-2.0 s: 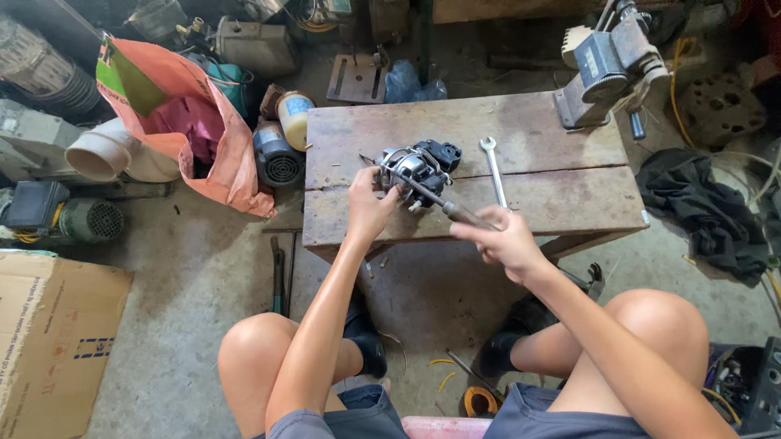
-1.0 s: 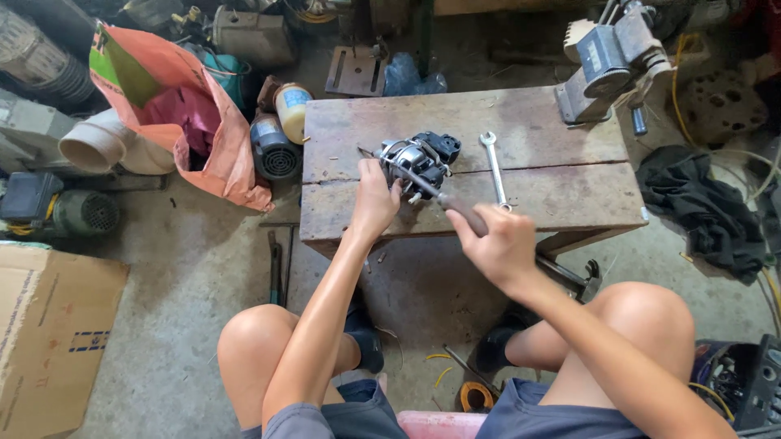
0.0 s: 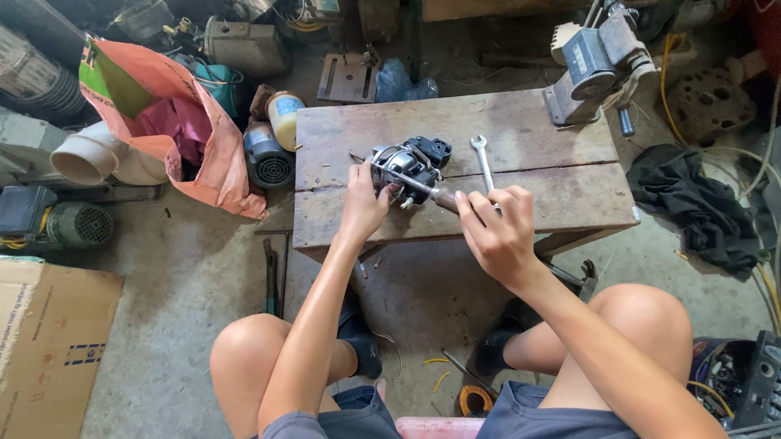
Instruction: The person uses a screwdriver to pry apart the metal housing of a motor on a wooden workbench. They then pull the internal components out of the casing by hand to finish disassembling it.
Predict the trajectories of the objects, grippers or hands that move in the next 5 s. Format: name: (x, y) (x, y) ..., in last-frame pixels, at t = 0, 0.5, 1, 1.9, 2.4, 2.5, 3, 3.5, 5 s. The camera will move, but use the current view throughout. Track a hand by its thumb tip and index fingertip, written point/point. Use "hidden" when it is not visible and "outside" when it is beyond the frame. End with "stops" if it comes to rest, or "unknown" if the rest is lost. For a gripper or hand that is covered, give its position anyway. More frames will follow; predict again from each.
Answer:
wooden-handled screwdriver: (436, 194) (428, 201) (429, 209) (435, 200) (426, 213) (426, 214) (431, 204) (429, 197) (426, 208)
right hand: (464, 213)/(460, 195) (442, 223)/(453, 204) (454, 212)/(451, 245) (445, 220)/(451, 201) (437, 218)/(452, 234) (442, 212)/(448, 239) (441, 233)/(459, 210) (451, 217)/(448, 197) (447, 238)/(446, 199)

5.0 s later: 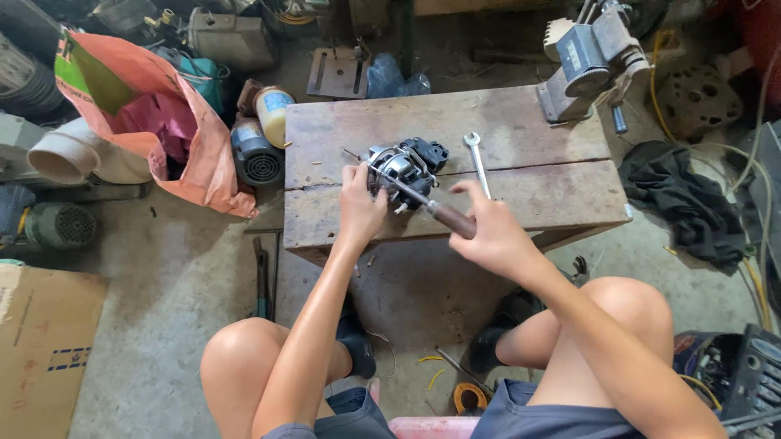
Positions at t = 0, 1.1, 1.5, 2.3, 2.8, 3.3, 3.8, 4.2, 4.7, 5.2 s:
wooden-handled screwdriver: (431, 206) (429, 202) (419, 213) (437, 194) (431, 206) (428, 212) (443, 194) (433, 205) stops
right hand: (453, 237)/(451, 197) (445, 228)/(456, 208) (436, 212)/(435, 247) (462, 219)/(464, 196) (436, 222)/(463, 230) (441, 213)/(445, 247) (464, 215)/(467, 192) (440, 221)/(459, 215) (447, 211)/(446, 226) (451, 218)/(449, 203)

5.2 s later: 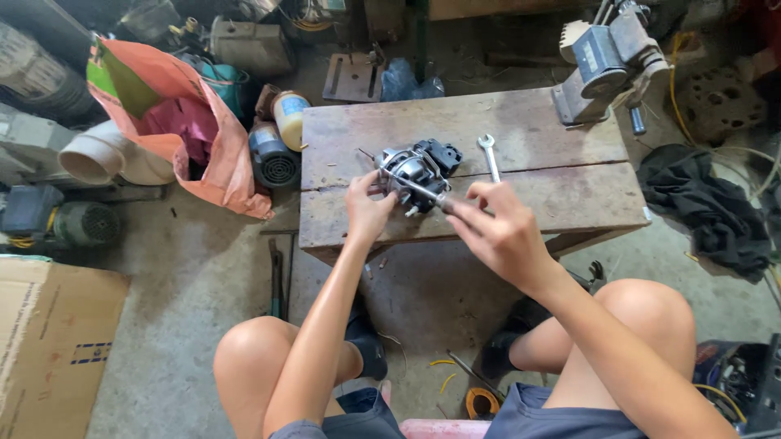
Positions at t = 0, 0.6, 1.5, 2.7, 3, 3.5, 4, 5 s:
wooden-handled screwdriver: (441, 201) (438, 205) (448, 201) (445, 207) (440, 192) (468, 190) (471, 200) (472, 197)
small metal motor with black gearbox: (415, 174) (415, 174) (416, 178) (417, 166) (445, 178) (438, 177) stops
left hand: (395, 192)/(382, 170) (396, 189)/(379, 169) (395, 191)/(383, 172) (399, 184)/(385, 169) (424, 206)/(413, 186) (425, 192)/(414, 179) (423, 193)/(401, 170) (421, 193)/(403, 171)
right hand: (457, 219)/(455, 204) (453, 224)/(465, 212) (476, 222)/(475, 202) (465, 203)/(468, 241) (440, 219)/(452, 220) (477, 210)/(492, 201) (489, 214)/(497, 196) (490, 211)/(500, 196)

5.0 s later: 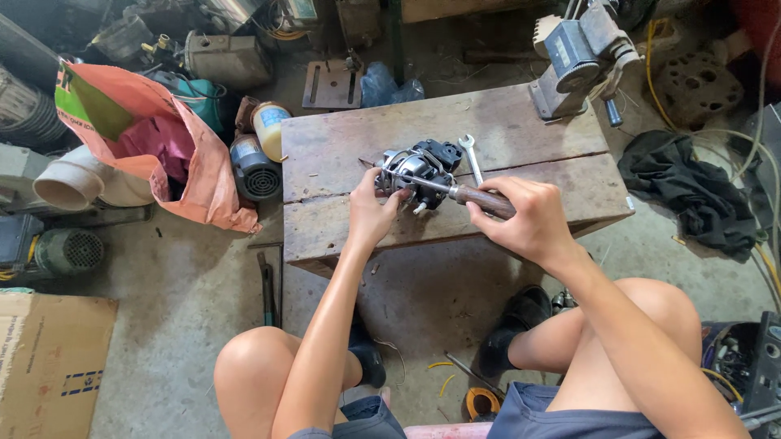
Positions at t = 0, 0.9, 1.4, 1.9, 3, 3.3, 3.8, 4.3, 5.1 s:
wooden-handled screwdriver: (453, 191) (451, 204) (448, 195) (442, 204) (442, 207) (435, 211) (443, 205) (445, 199) (442, 196)
right hand: (472, 205)/(481, 188) (462, 215)/(474, 217) (463, 212)/(481, 199) (453, 217)/(466, 217) (459, 206)/(464, 226) (459, 209)/(459, 243) (452, 221)/(478, 220) (469, 218)/(474, 203) (455, 197)/(472, 220)

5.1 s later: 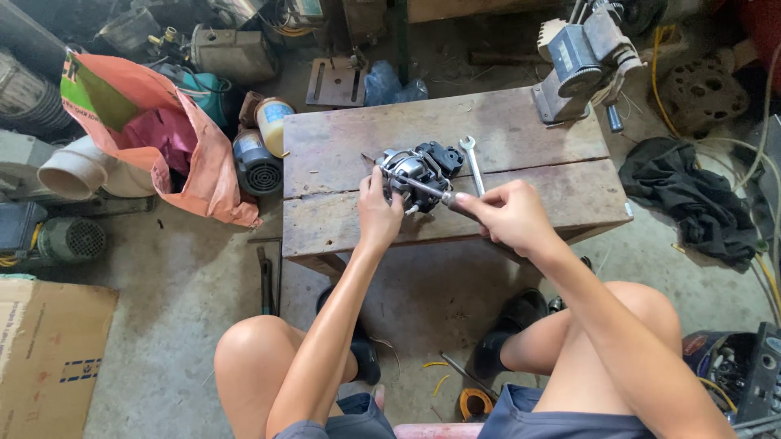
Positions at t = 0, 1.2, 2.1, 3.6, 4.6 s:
wooden-handled screwdriver: (447, 199) (448, 204) (437, 216) (435, 220) (486, 156)
left hand: (395, 193)/(377, 165) (402, 195)/(385, 166) (398, 193)/(381, 165) (399, 193)/(381, 165) (405, 190)/(406, 154)
right hand: (459, 200)/(476, 223) (469, 227)/(472, 206) (455, 217)/(464, 250) (456, 221)/(451, 254) (486, 179)/(498, 188)

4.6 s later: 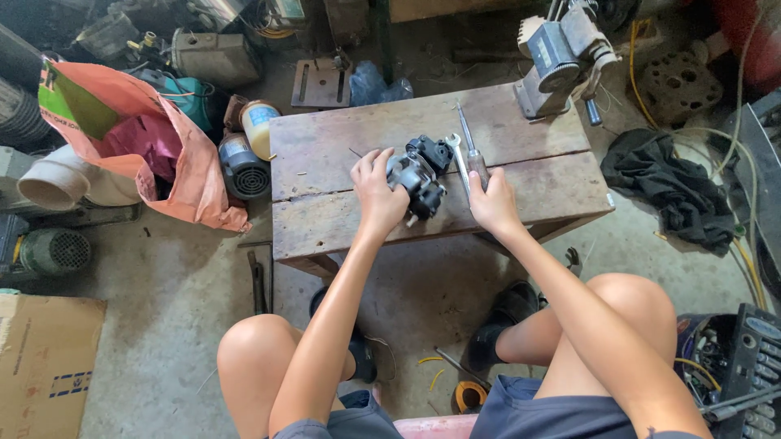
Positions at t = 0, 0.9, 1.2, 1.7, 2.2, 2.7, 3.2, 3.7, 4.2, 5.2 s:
left hand: (394, 188)/(392, 152) (475, 170)/(474, 146) (517, 178)/(517, 158) (525, 149)/(524, 123) (528, 146)/(525, 126) (505, 156)/(506, 138) (465, 183)/(459, 147) (414, 201)/(416, 196) (371, 174)/(374, 178) (362, 155)/(370, 158)
right hand: (473, 174)/(485, 183) (487, 170)/(505, 170) (533, 153)/(536, 149) (546, 149)/(535, 122) (544, 134)/(544, 129) (533, 144)/(528, 126) (472, 164)/(463, 136) (422, 196)/(420, 174) (402, 202)/(424, 168) (397, 194)/(427, 144)

